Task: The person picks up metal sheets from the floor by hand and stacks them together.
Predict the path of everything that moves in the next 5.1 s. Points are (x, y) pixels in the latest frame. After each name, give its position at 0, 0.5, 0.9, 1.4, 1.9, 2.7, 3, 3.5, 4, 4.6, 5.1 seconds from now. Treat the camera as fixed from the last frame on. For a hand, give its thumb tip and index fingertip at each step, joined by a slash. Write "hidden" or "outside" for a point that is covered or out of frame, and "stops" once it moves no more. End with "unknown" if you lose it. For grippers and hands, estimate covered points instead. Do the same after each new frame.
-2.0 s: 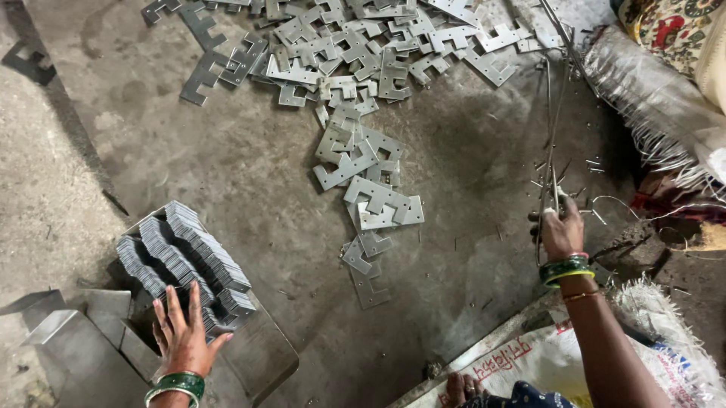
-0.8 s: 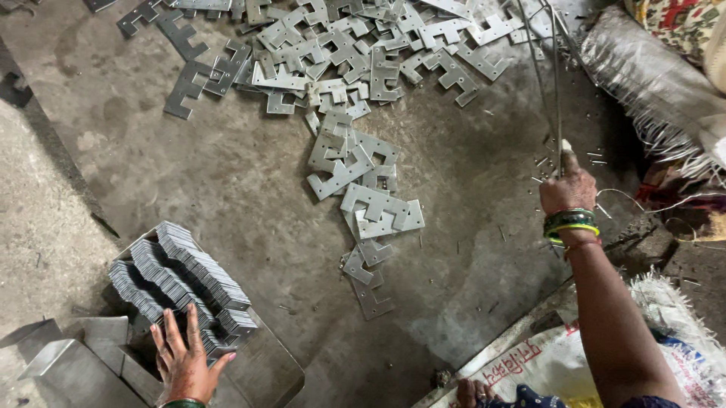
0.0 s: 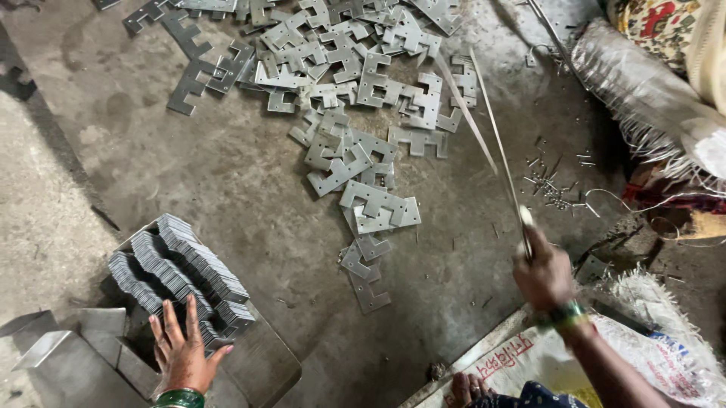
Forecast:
bent wire hook tool: (497, 153) (423, 3) (389, 59) (411, 226) (477, 93) outside outside (363, 54) (411, 196) outside (426, 178)
heap of loose E-shaped metal sheets: (357, 85) (325, 69) (322, 88) (322, 162) (332, 135) (332, 135) (332, 135) (314, 118) (325, 158) (321, 158) (306, 172)
left hand: (230, 349)/(191, 297) (218, 336)/(177, 279) (199, 358)/(157, 300) (194, 404)/(148, 350) (200, 386)/(154, 327) (162, 314)/(157, 294) (153, 311)/(150, 289) (148, 327)/(152, 301) (188, 379)/(145, 322) (178, 391)/(136, 331) outside/(102, 356)
right hand: (522, 249)/(524, 218) (411, 17)/(418, 14) (388, 119)/(396, 108) (452, 352)/(464, 306) (462, 168)/(480, 145) outside outside (390, 155)/(395, 120) (445, 269)/(453, 241) (393, 24)/(399, 16) (458, 277)/(471, 239)

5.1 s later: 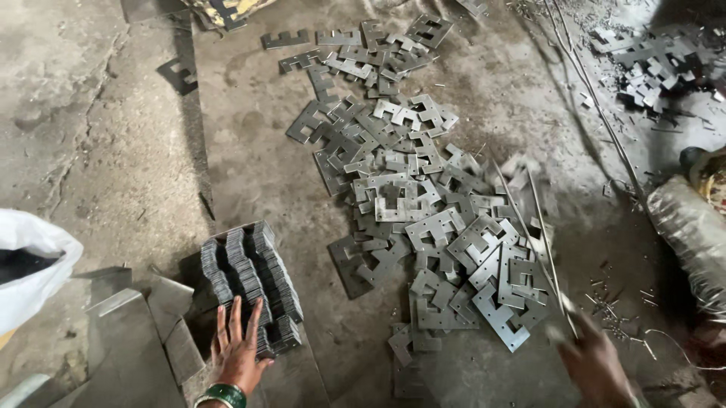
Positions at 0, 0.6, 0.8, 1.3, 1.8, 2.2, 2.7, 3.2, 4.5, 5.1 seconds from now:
bent wire hook tool: (541, 244) (496, 91) (438, 62) (377, 100) (478, 280) (359, 155) (346, 224) (498, 338) (444, 343) (539, 341)
heap of loose E-shaped metal sheets: (431, 210) (416, 192) (416, 192) (420, 198) (444, 240) (432, 246) (432, 246) (468, 270) (482, 335) (472, 292)
left hand: (270, 364)/(260, 296) (278, 353)/(267, 288) (278, 344)/(265, 282) (271, 350)/(260, 286) (259, 383)/(249, 319) (258, 392)/(244, 326) (245, 405)/(233, 338) outside/(251, 393) outside outside
right hand: (556, 335)/(570, 307) (468, 115)/(490, 108) (415, 90)/(431, 83) (399, 154)/(400, 140) (526, 348)/(521, 317) (379, 207)/(387, 193) (411, 277)/(398, 249) outside/(590, 401) outside/(523, 368) (607, 387)/(586, 354)

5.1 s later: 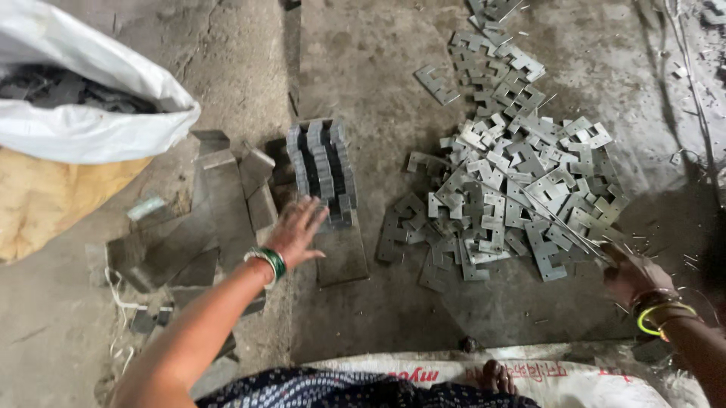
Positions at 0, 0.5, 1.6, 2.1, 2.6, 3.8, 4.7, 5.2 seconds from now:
bent wire hook tool: (561, 227) (456, 81) (528, 161) (542, 209) (664, 272) (693, 249) stops
heap of loose E-shaped metal sheets: (510, 181) (515, 156) (513, 165) (519, 195) (519, 180) stops
dark E-shaped metal sheet: hidden hidden (442, 91) (404, 129) stops
left hand: (325, 257)/(327, 205) (380, 271)/(383, 231) (379, 269)/(386, 234) (380, 298)/(379, 246) (404, 248)/(381, 226) (479, 240)/(473, 237) (485, 252)/(462, 240) (483, 247)/(479, 241)
right hand: (613, 266)/(601, 243) (502, 129)/(505, 114) (536, 244)/(537, 230) (540, 279)/(556, 265) (627, 334)/(647, 334) (553, 260)/(573, 248) (624, 229)/(623, 211) (646, 297)/(675, 272)

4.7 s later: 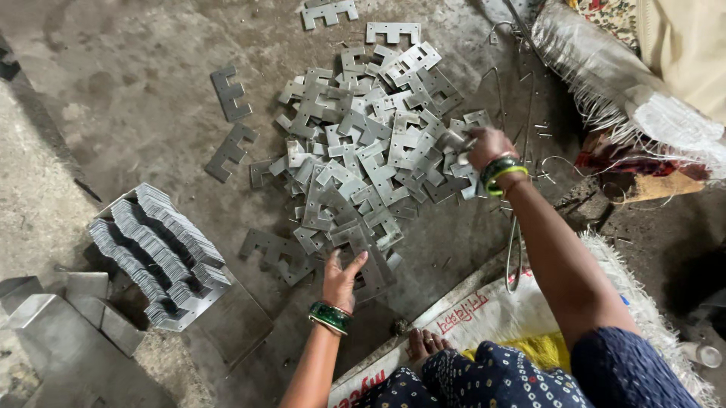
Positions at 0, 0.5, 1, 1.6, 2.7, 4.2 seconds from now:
bunch of E-shaped metal sheets: (361, 258) (355, 249) (372, 265) (377, 261) (361, 258) (341, 285)
left hand: (362, 254)/(344, 244) (357, 251)/(355, 243) (374, 262)/(372, 251) (379, 256)/(378, 249) (371, 257)/(363, 246) (347, 272)/(334, 267)
right hand: (473, 154)/(466, 134) (520, 209)/(532, 173) (486, 202)/(478, 189) (462, 186)/(491, 160) (458, 153)/(452, 139) (411, 171)/(415, 163)

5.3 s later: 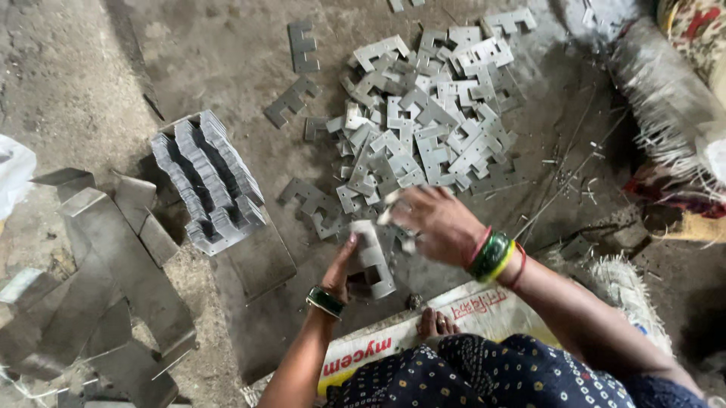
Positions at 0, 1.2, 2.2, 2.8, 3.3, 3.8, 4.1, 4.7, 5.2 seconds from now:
bunch of E-shaped metal sheets: (370, 261) (359, 268) (281, 247) (238, 270) stops
bunch of E-shaped metal sheets: hidden hidden hidden hidden hidden (349, 170) (340, 207) (382, 274) (365, 247)
left hand: (356, 237)/(363, 236) (362, 256)/(353, 243) (268, 269)/(270, 238) (292, 246)/(263, 198) (389, 159)/(362, 133) (365, 178)/(349, 174) (345, 201)/(336, 197) (382, 259)/(387, 253) (372, 239)/(352, 232)
right hand: (415, 233)/(395, 211) (394, 192)/(411, 173) (175, 143)/(141, 94) (406, 167)/(417, 148) (429, 162)/(445, 138) (454, 178)/(452, 162) (437, 184)/(411, 175) (417, 232)/(410, 217) (417, 207)/(424, 181)

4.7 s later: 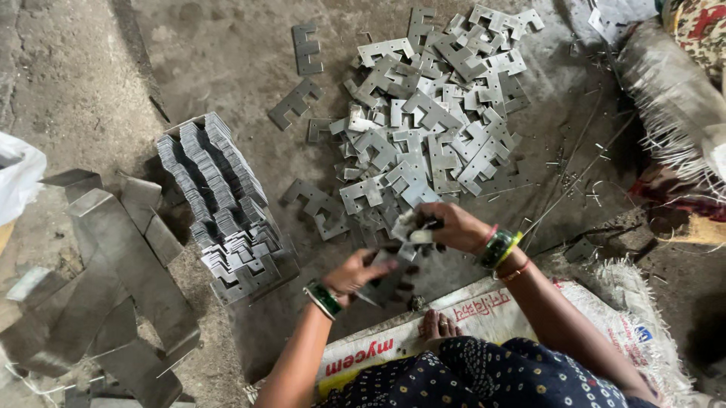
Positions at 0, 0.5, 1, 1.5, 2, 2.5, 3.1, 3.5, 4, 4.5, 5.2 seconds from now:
bunch of E-shaped metal sheets: (383, 275) (367, 249) (356, 244) (349, 247) (364, 250) (372, 257) (388, 256) (382, 267) (390, 259) (386, 250) (381, 245)
left hand: (384, 260)/(389, 254) (374, 240)/(354, 233) (358, 232)/(358, 227) (332, 227)/(340, 228) (357, 231)/(365, 228) (365, 235)/(363, 234) (370, 223)/(396, 235) (376, 232)/(380, 237) (382, 229)/(379, 225) (382, 229)/(383, 228) (361, 225)/(367, 226)
right hand: (419, 234)/(412, 219) (419, 209)/(427, 183) (403, 165)/(426, 141) (421, 182)/(425, 167) (426, 180)/(442, 155) (479, 170)/(508, 156) (438, 209)/(412, 193) (489, 150)/(476, 123) (487, 170)/(475, 151) (490, 169)/(477, 145) (508, 183)/(514, 160)

